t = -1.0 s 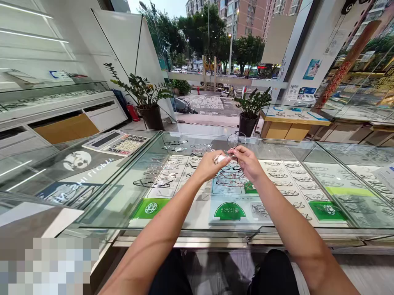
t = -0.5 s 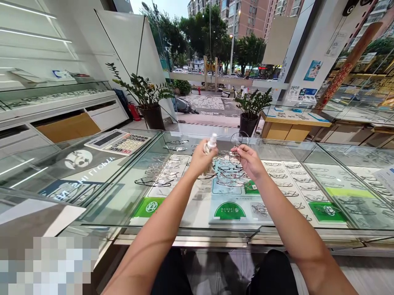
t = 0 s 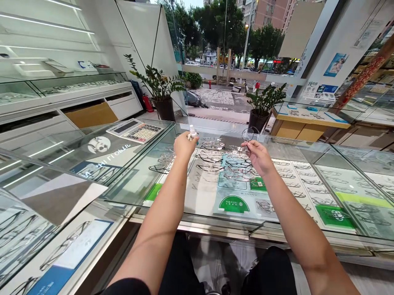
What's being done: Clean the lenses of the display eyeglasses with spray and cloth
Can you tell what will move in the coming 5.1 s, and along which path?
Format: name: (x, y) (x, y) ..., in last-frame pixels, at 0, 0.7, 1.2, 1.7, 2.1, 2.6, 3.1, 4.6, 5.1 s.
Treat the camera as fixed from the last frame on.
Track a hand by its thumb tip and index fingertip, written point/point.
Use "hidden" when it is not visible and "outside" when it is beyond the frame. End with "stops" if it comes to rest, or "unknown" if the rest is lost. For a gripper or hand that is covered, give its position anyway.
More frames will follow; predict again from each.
small white spray bottle: (191, 134) (194, 138) (197, 141) stops
beige cleaning cloth: hidden hidden (213, 145) (230, 151) (232, 151) (233, 155) (239, 153) (238, 159) (239, 162)
left hand: (198, 138)/(194, 137) (201, 133)/(188, 135) (211, 139)/(210, 130) (234, 142)/(226, 143) (233, 140)/(229, 146) (234, 140)/(229, 147) (239, 150)/(232, 151) (243, 151)/(235, 148) (250, 163)/(245, 161)

